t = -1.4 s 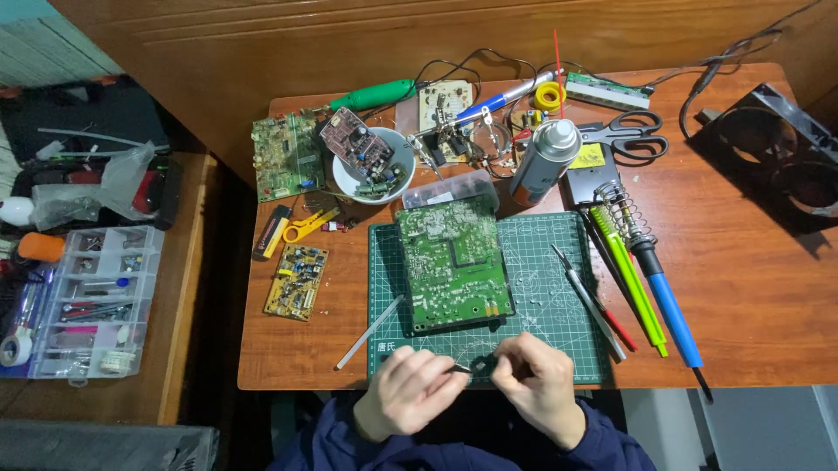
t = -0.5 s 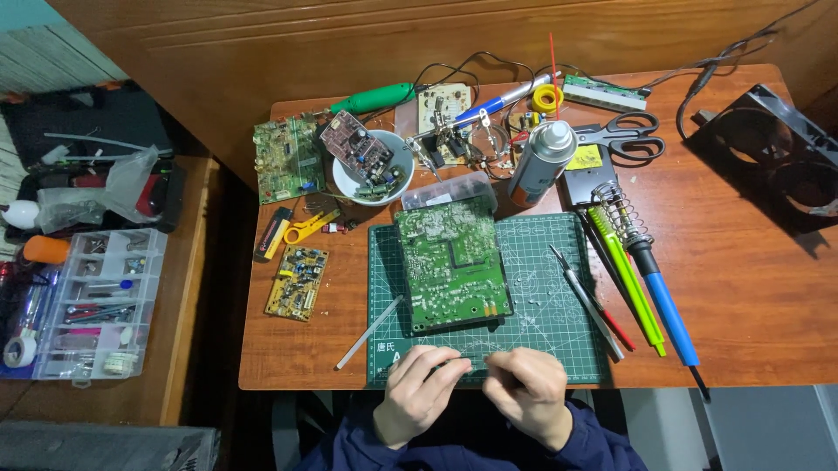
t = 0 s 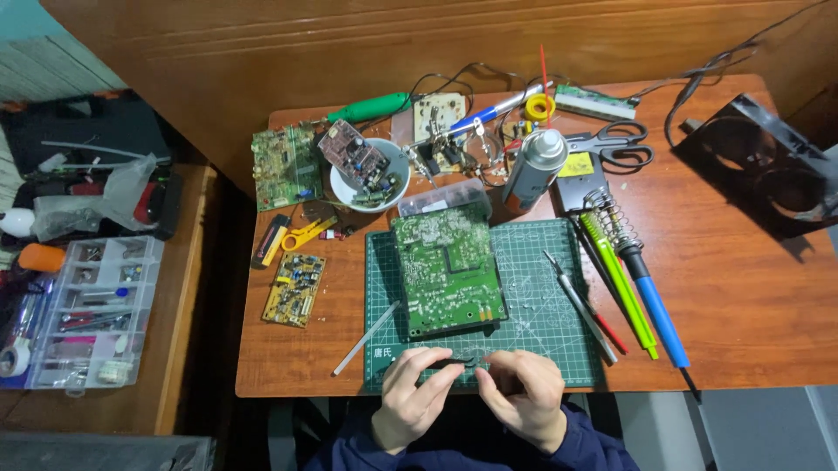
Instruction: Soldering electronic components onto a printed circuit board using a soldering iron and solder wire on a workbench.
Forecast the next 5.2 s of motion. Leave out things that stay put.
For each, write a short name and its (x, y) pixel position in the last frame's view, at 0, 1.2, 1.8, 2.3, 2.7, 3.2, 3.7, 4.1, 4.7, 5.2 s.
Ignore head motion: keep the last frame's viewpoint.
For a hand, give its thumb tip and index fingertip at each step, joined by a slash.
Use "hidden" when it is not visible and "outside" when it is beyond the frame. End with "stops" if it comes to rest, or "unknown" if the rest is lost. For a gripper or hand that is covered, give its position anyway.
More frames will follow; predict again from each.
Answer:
blue soldering iron with black collar: (646, 290) (646, 290) (646, 290) (646, 290) (653, 326) (569, 365) (564, 340) (545, 342) (534, 345) (542, 349)
black tweezers: (448, 362) (447, 366) (451, 374) (443, 378) hidden hidden hidden hidden (413, 326) (426, 359)
left hand: (455, 368)/(459, 365) (454, 375)/(457, 367) (459, 376)/(460, 374) (457, 381)/(466, 379) (443, 365)/(446, 361) (405, 327)/(410, 311) (382, 309)/(393, 284) (392, 305)/(398, 288) (440, 321)/(412, 270) (449, 337)/(435, 332)
right hand: (478, 367)/(486, 361) (482, 365)/(478, 357) (495, 361)/(492, 364) (648, 300)/(677, 268) (682, 348)/(655, 300) (589, 375)/(547, 329) (538, 322)/(541, 316) (520, 331)/(521, 320) (507, 337)/(510, 317) (512, 341)/(515, 317)

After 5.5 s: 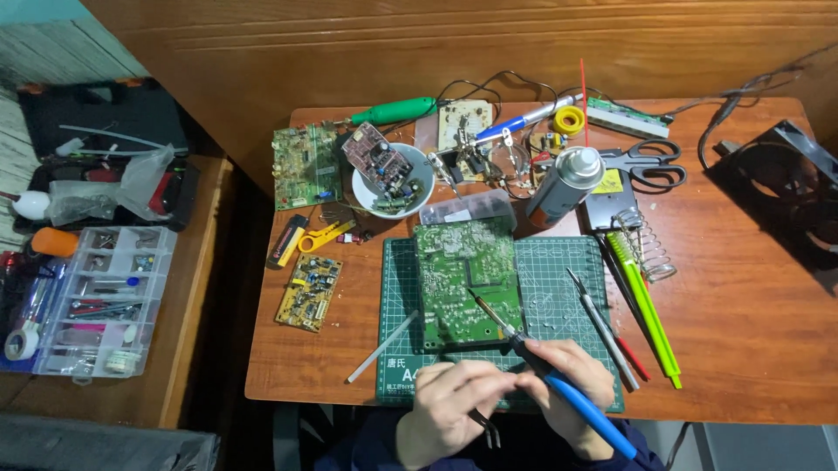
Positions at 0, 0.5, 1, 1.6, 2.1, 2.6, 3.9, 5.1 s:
blue soldering iron with black collar: (553, 377) (557, 378) (565, 378) (565, 383) (554, 397) (557, 414) stops
black tweezers: (482, 421) (497, 413) (418, 379) (431, 348) (424, 348) (423, 364) stops
left hand: (510, 385)/(516, 378) (523, 382)/(524, 358) (449, 357)/(433, 354) (452, 343)/(432, 291) (452, 348)/(431, 331) (454, 348)/(412, 364) stops
right hand: (517, 380)/(528, 344) (534, 372)/(531, 340) (541, 372)/(543, 340) (534, 367)/(548, 355) (523, 380)/(541, 368) (531, 391)/(545, 393) (523, 396)/(538, 405) (524, 392)/(540, 402)

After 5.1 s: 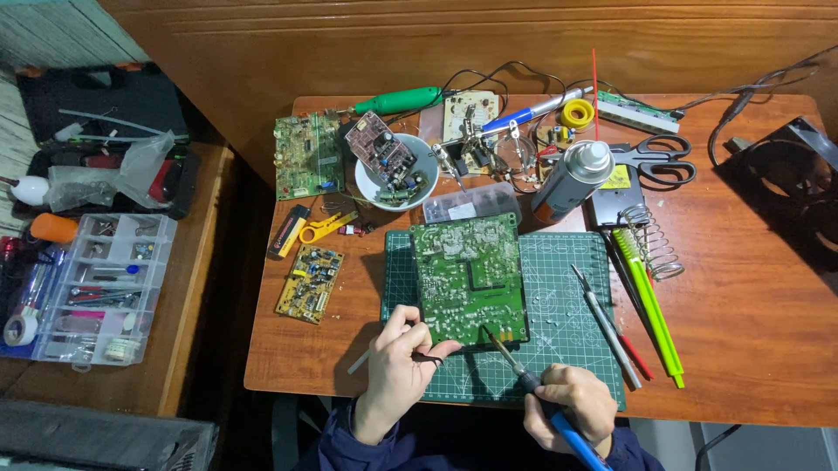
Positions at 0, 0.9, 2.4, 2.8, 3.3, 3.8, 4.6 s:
blue soldering iron with black collar: (555, 416) (554, 415) (556, 417) (555, 419) (560, 418) (571, 396) (574, 393)
black tweezers: (424, 357) (424, 358) (424, 358) (424, 357) (425, 356) (428, 354) (384, 347)
left hand: (459, 344)/(414, 358) (458, 344)/(415, 356) (458, 345)/(416, 356) (459, 345)/(414, 355) (459, 345)/(414, 356) (459, 343)/(427, 342) (408, 340)/(408, 339)
right hand: (527, 388)/(542, 399) (527, 389)/(541, 397) (528, 389)/(542, 396) (525, 393)/(540, 397) (532, 392)/(544, 393) (542, 381)/(553, 363) (546, 377)/(557, 361)

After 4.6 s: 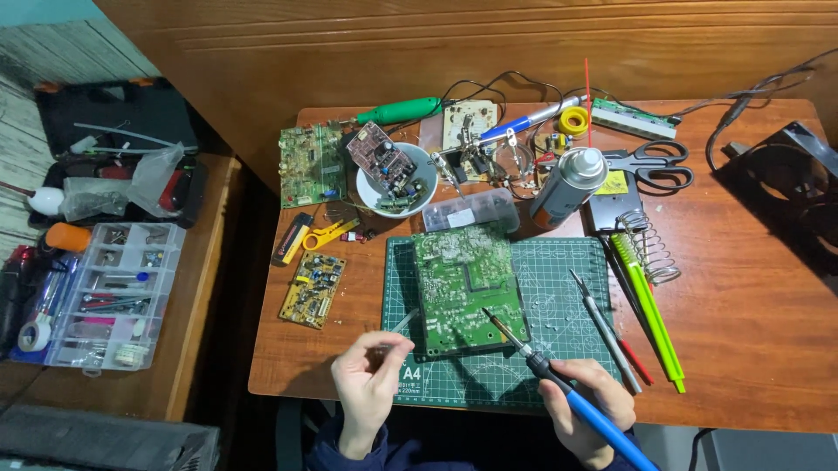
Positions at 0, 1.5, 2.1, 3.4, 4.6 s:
blue soldering iron with black collar: (572, 396) (568, 407) (552, 418) (547, 421) (545, 419)
black tweezers: (384, 351) (408, 322) (397, 332) stops
translucent glue stick: (399, 326) (363, 313) (358, 309) stops
left hand: (407, 344)/(407, 343) (436, 321)/(409, 270) (433, 330)/(417, 304) stops
right hand: (544, 381)/(555, 365) (536, 395)/(547, 376) (518, 399)/(529, 390) (517, 400)/(526, 402) (512, 400)/(525, 401)

